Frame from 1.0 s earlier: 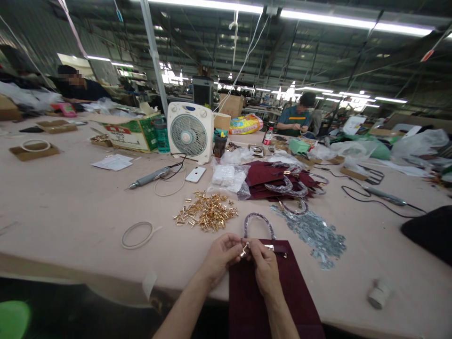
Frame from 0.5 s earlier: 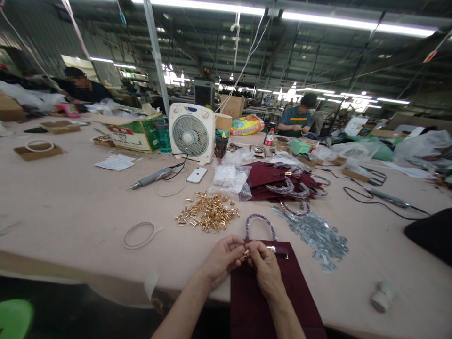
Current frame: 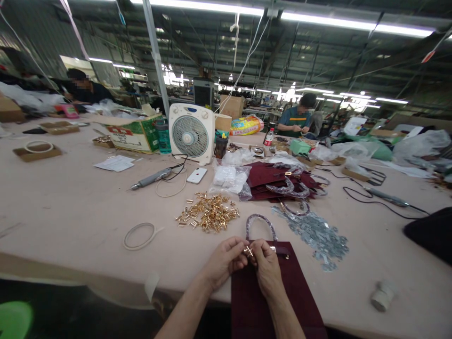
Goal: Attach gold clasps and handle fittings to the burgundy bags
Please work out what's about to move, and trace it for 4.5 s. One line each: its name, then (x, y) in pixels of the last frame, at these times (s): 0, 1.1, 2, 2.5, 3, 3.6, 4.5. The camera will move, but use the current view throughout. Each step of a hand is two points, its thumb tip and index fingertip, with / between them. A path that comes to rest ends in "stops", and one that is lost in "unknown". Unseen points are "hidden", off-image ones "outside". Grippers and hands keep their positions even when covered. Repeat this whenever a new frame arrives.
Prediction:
gold clasp fitting: (249, 251) (246, 243) (246, 246) (247, 247) (250, 250) (254, 249) (265, 261)
left hand: (246, 245)/(247, 247) (247, 247)/(249, 240) (247, 247)/(249, 244) (248, 251)/(251, 243) (249, 254)/(255, 245) (248, 252)/(252, 237) (244, 240)/(247, 235)
right hand: (255, 243)/(253, 256) (252, 248)/(250, 244) (252, 252)/(249, 253) (253, 247)/(249, 246) (257, 247)/(252, 244) (255, 252)/(252, 244) (267, 265)/(264, 260)

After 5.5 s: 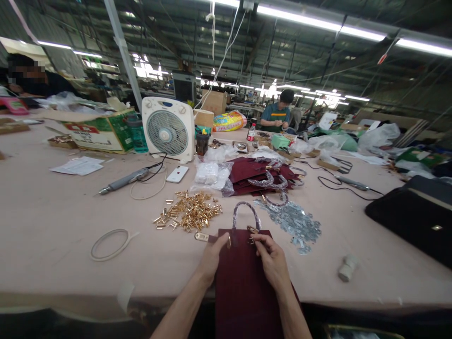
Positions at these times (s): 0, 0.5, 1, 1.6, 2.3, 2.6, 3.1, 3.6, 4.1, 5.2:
left hand: (230, 234)/(236, 233) (228, 236)/(233, 235) (227, 235)/(232, 235) (229, 237)/(235, 235) (229, 236)/(235, 234) (230, 236)/(235, 234) (229, 237)/(234, 236) (229, 237)/(233, 236) (234, 240)/(233, 237) (208, 246)/(240, 229)
right hand: (256, 241)/(253, 238) (255, 242)/(252, 240) (254, 247)/(250, 240) (256, 247)/(249, 241) (254, 247)/(247, 241) (254, 246)/(247, 242) (254, 249)/(246, 240) (254, 259)/(245, 242) (256, 259)/(253, 243) (216, 282)/(244, 248)

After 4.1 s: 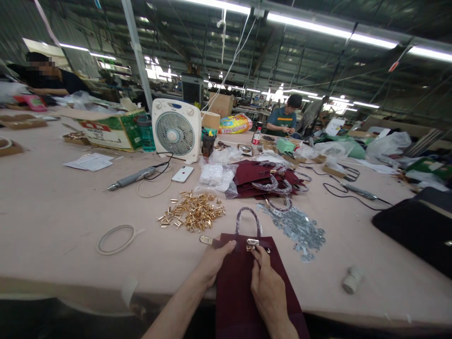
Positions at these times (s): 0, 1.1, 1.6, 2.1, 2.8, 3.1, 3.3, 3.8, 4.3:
left hand: (237, 242)/(236, 239) (212, 246)/(243, 231) (234, 261)/(243, 244) (219, 244)/(240, 249) (235, 258)/(223, 225) (230, 257)/(226, 229) (232, 254)/(229, 234) (233, 246)/(230, 235) (234, 244)/(237, 236)
right hand: (257, 263)/(255, 246) (217, 283)/(246, 251) unknown

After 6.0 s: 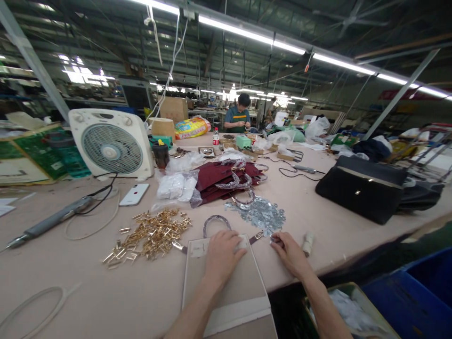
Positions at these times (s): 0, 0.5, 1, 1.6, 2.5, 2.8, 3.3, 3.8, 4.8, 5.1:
small silver backing plate: hidden hidden hidden hidden (267, 231) (266, 231) (243, 244) (241, 247) (242, 243) (242, 243)
left hand: (245, 251)/(244, 242) (245, 248)/(246, 244) (244, 246)/(246, 243) (243, 247)/(245, 242) (244, 248)/(246, 243) (246, 249)/(246, 243) (249, 257)/(247, 242) (249, 256)/(245, 239) (240, 257)/(241, 239) (225, 261)/(221, 244)
right hand: (274, 243)/(272, 240) (273, 243)/(273, 242) (276, 239)/(273, 240) (283, 240)/(276, 234) (268, 236)/(265, 232) (267, 231)/(266, 231) (248, 243)/(244, 243) (245, 242)/(242, 241) (272, 245)/(272, 244) (270, 243)/(269, 242)

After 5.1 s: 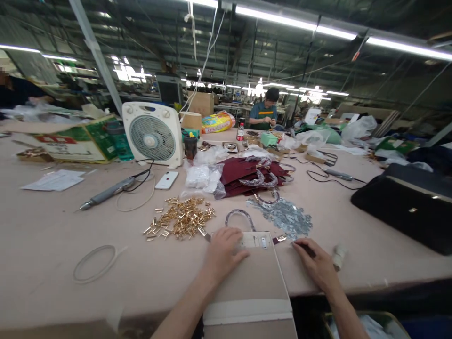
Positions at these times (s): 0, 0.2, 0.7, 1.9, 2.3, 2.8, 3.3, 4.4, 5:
burgundy bag panel with handle: (246, 282) (249, 284) (245, 283) (247, 275) (246, 271) (246, 271) (248, 280) stops
small silver backing plate: (293, 243) (267, 238) (238, 243) (243, 243) stops
small silver backing plate: hidden hidden hidden hidden hidden (294, 240) (298, 241) (227, 240) (222, 245)
left hand: (247, 254)/(245, 237) (248, 255)/(244, 238) (247, 250)/(245, 238) (246, 249)/(243, 235) (247, 249)/(243, 235) (247, 250)/(243, 235) (229, 249)/(228, 233) (224, 248)/(226, 247) (227, 253)/(224, 237)
right hand: (295, 247)/(294, 245) (270, 240)/(268, 240) (242, 239)/(241, 245) (263, 239)/(256, 230) (307, 241)/(304, 236) (297, 241)/(296, 238) (300, 243)/(299, 242) (229, 235)/(227, 236) (223, 242)/(220, 245)

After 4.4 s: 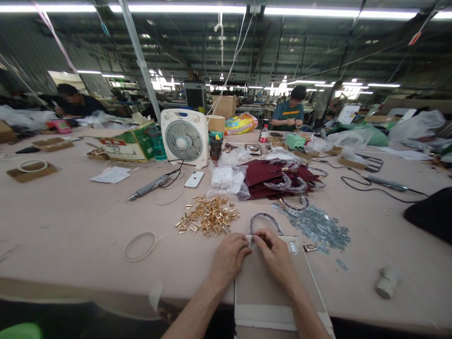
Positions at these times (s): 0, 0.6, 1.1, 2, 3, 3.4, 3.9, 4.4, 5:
short whitish cylindrical tool: (387, 283) (387, 283) (387, 283) (387, 283) (369, 275) (317, 248) (312, 254) (305, 243) (308, 243)
left hand: (250, 249)/(252, 248) (253, 255)/(250, 238) (248, 255)/(251, 237) (249, 256)/(248, 236) (299, 266)/(299, 253) (299, 265)/(299, 253) (297, 263)/(297, 252) (297, 262)/(295, 254) (303, 263)/(290, 236)
right hand: (256, 237)/(254, 238) (250, 243)/(246, 245) (249, 241)/(246, 236) (317, 242)/(323, 231) (369, 269)/(368, 263) (339, 235)/(328, 236) (330, 243)/(318, 251) (312, 229)/(301, 238) (324, 225)/(313, 232)

